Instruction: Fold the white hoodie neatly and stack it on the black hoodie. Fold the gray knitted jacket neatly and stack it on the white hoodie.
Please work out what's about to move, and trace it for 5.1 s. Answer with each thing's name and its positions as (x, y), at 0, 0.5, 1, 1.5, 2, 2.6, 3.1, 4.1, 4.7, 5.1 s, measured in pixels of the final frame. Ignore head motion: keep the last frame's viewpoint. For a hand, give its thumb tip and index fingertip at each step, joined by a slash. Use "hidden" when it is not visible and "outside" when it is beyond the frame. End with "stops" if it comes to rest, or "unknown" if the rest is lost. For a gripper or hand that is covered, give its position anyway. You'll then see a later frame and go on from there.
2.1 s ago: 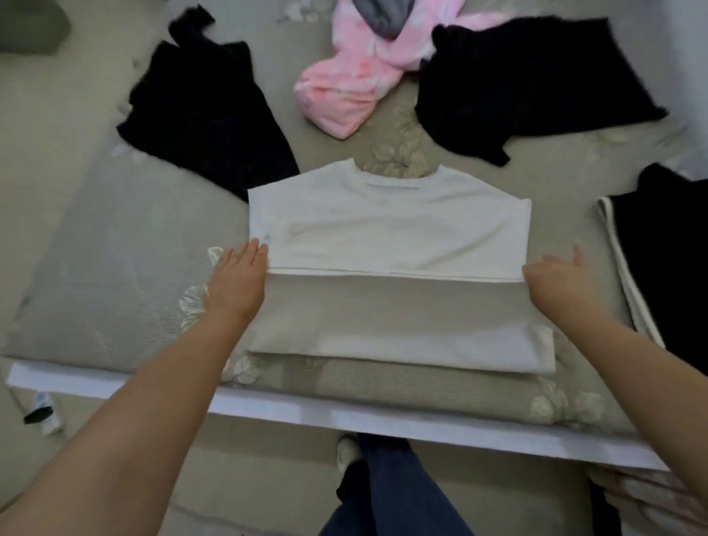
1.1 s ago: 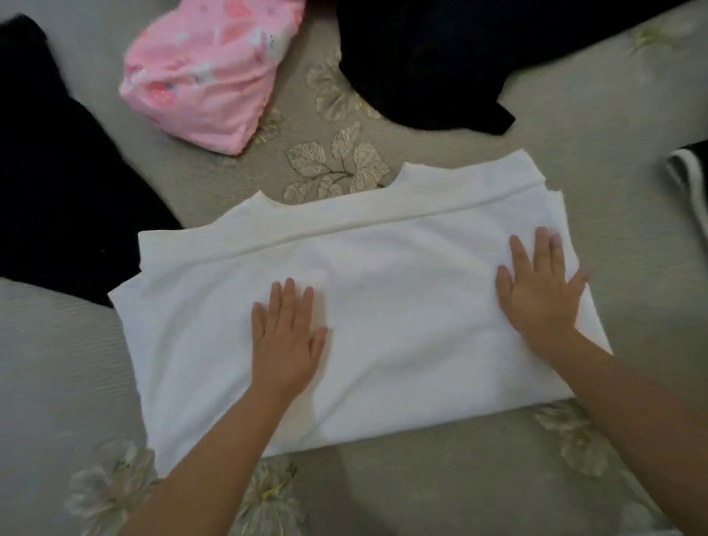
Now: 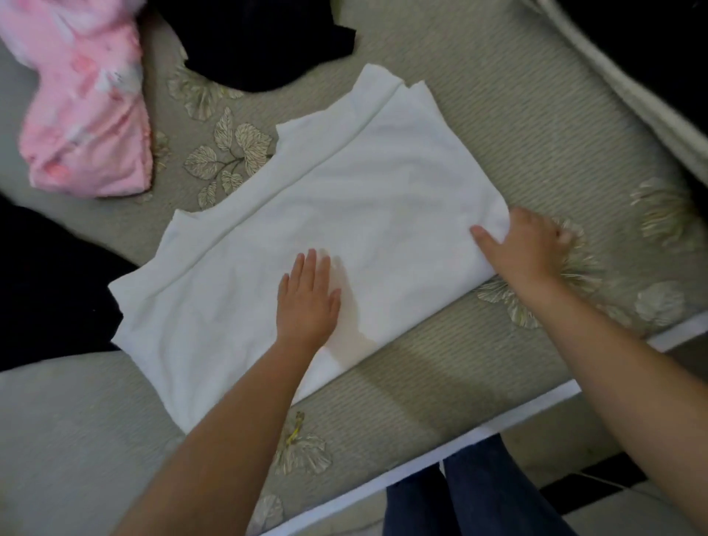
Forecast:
white hoodie: (315, 243) (416, 229) (311, 338) (80, 451) (114, 388) (144, 363) (493, 328) outside outside hidden
left hand: (334, 285)/(319, 249) (417, 140)/(454, 113) (278, 194)/(289, 194) (108, 323)/(117, 322) (132, 363)/(144, 335) (151, 348)/(178, 338) (347, 158)/(371, 132) (602, 161)/(624, 123) (94, 410)/(56, 359) outside
right hand: (475, 225)/(509, 221) (469, 258)/(488, 252) (414, 309)/(411, 305) (216, 453)/(199, 440) (179, 432)/(187, 390) (299, 424)/(276, 374) (644, 293)/(695, 182) (704, 206)/outside (180, 393)/(143, 336) outside

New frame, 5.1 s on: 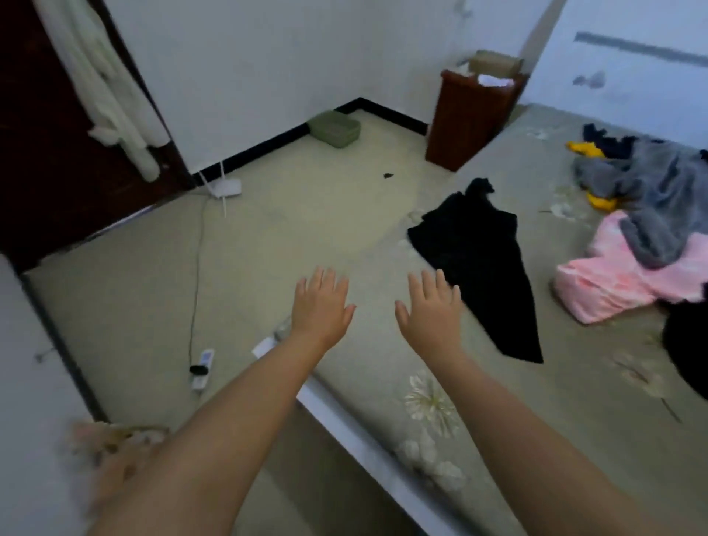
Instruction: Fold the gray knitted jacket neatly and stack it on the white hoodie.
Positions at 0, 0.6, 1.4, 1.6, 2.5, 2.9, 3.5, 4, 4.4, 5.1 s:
gray knitted hooded jacket: (655, 193) (655, 193) (655, 193) (655, 193) (655, 193) (655, 193) (655, 193) (655, 193) (644, 194) (550, 176)
left hand: (352, 300)/(341, 270) (176, 254)/(164, 238) (294, 105)/(300, 93) (348, 61)/(356, 48) (487, 16)/(493, 9) (560, 52)/(567, 51) (637, 80)/(648, 79) (624, 135)/(635, 135) (615, 140)/(629, 140) (528, 132)/(529, 136)
right hand: (399, 299)/(413, 269) (267, 246)/(276, 230) (317, 109)/(331, 99) (364, 65)/(380, 53) (537, 38)/(555, 34) (587, 77)/(604, 78) (648, 89)/(657, 95) (629, 152)/(636, 158) (611, 152)/(610, 155) (507, 137)/(505, 144)

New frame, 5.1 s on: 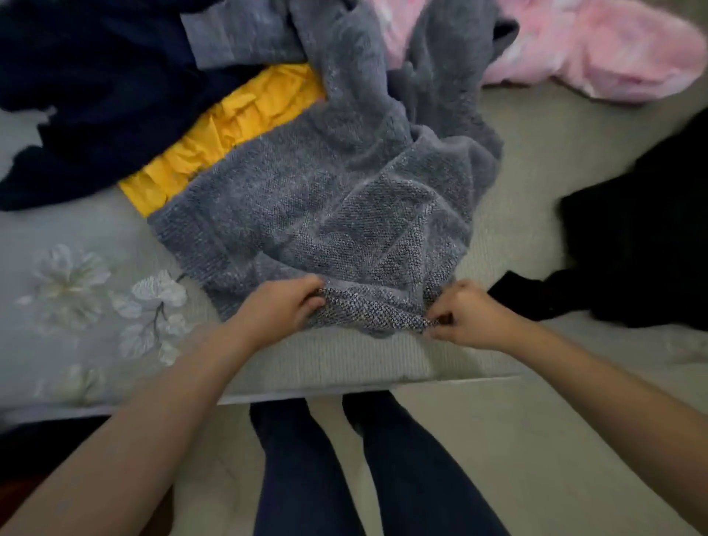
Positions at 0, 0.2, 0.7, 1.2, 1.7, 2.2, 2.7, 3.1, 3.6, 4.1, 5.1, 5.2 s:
gray knitted hooded jacket: (348, 199) (352, 201) (335, 180) (88, 273) (159, 264) (158, 272) (127, 268) (175, 269) (126, 257) (183, 185) (540, 359) (551, 349)
left hand: (320, 294)/(316, 289) (299, 293)/(296, 293) (212, 254)/(215, 275) outside (70, 314)/(47, 287) (63, 280)/(87, 274) outside (54, 168)/(71, 146) outside unknown
right hand: (417, 329)/(427, 320) (422, 322)/(418, 272) (448, 212)/(442, 196) outside (212, 262)/(207, 210) (252, 120)/(256, 120) (123, 113)/(129, 101) (172, 205)/(201, 198) (184, 134)/(187, 136) outside unknown

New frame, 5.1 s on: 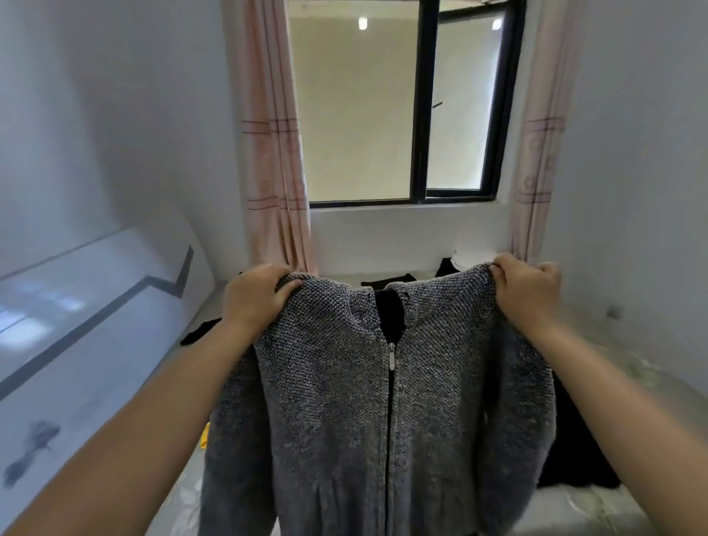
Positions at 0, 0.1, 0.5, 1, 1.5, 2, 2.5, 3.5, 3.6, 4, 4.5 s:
gray knitted hooded jacket: (382, 420) (390, 414) (397, 384) (391, 424) (380, 456) (377, 392) (377, 397) (398, 426) (400, 428) (399, 434) (406, 443)
left hand: (298, 278)/(288, 273) (305, 270)/(295, 267) (337, 296)/(325, 296) (343, 371)/(333, 374) (370, 421)/(362, 427) (348, 347)/(347, 350) (353, 350)/(347, 339) (411, 421)/(402, 408) (408, 435)/(399, 422) (368, 494)/(358, 483) (330, 516)/(324, 522)
right hand: (497, 261)/(497, 267) (505, 258)/(507, 263) (456, 281)/(457, 285) (428, 361)/(430, 366) (401, 414)/(412, 406) (404, 342)/(407, 347) (392, 351)/(398, 350) (475, 389)/(475, 376) (463, 414)/(464, 401) (466, 497)/(484, 477) (518, 488)/(505, 464)

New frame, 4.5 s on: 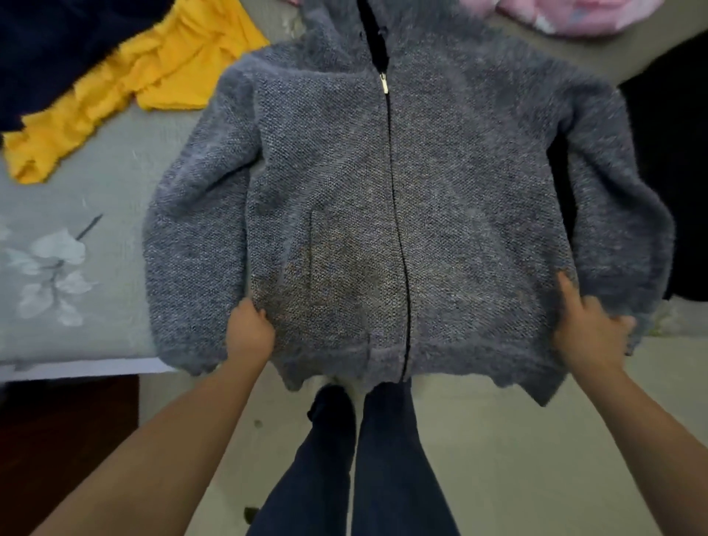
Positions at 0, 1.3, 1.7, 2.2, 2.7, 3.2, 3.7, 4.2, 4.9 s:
gray knitted hooded jacket: (398, 216) (324, 212) (384, 166) (404, 205) (394, 200) (379, 158) (384, 165) (383, 175) (393, 185)
left hand: (257, 311)/(251, 311) outside (376, 59)/(396, 42) (292, 169)/(278, 137) (256, 99)/(245, 80) (235, 36)/(224, 37) (282, 142)/(265, 107) (298, 138)/(287, 106) (420, 253)/(407, 212)
right hand: (570, 320)/(566, 275) (332, 274)/(336, 270) (478, 200)/(471, 196) (414, 140)/(451, 87) (488, 167)/(511, 125) (489, 88)/(490, 82) (419, 112)/(431, 85) (509, 192)/(522, 172) (628, 276)/(638, 279)

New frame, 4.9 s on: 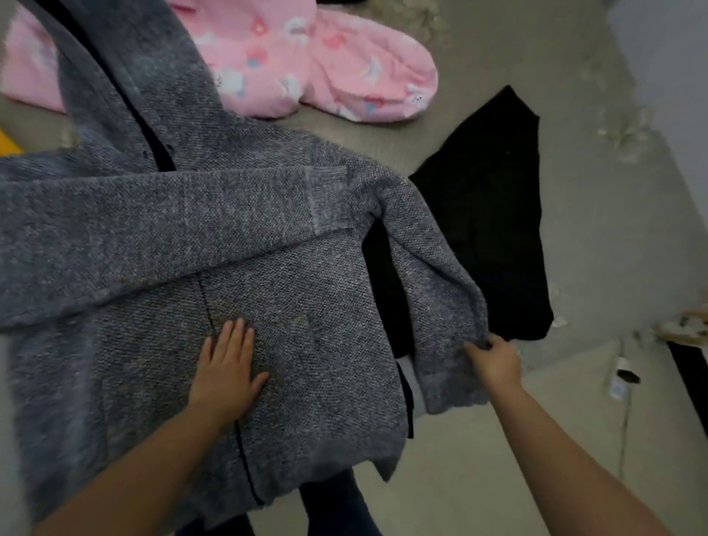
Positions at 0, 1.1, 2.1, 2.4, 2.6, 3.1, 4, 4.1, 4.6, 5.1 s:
gray knitted hooded jacket: (221, 298) (179, 304) (134, 268) (169, 274) (185, 277) (193, 288) (248, 262) (249, 259) (233, 258) (203, 249)
left hand: (269, 364)/(248, 320) outside outside outside outside outside (314, 121)/(306, 129) (311, 123)/(319, 132) (274, 136)/(274, 113) (120, 154)/(87, 123)
right hand: (467, 341)/(478, 337) (172, 257)/(186, 244) (205, 103)/(216, 101) (219, 199)/(237, 161) (268, 221)/(271, 185) (318, 255)/(312, 213) (353, 244)/(348, 235) (350, 259)/(350, 244) (310, 199)/(323, 179) (253, 146)/(266, 140)

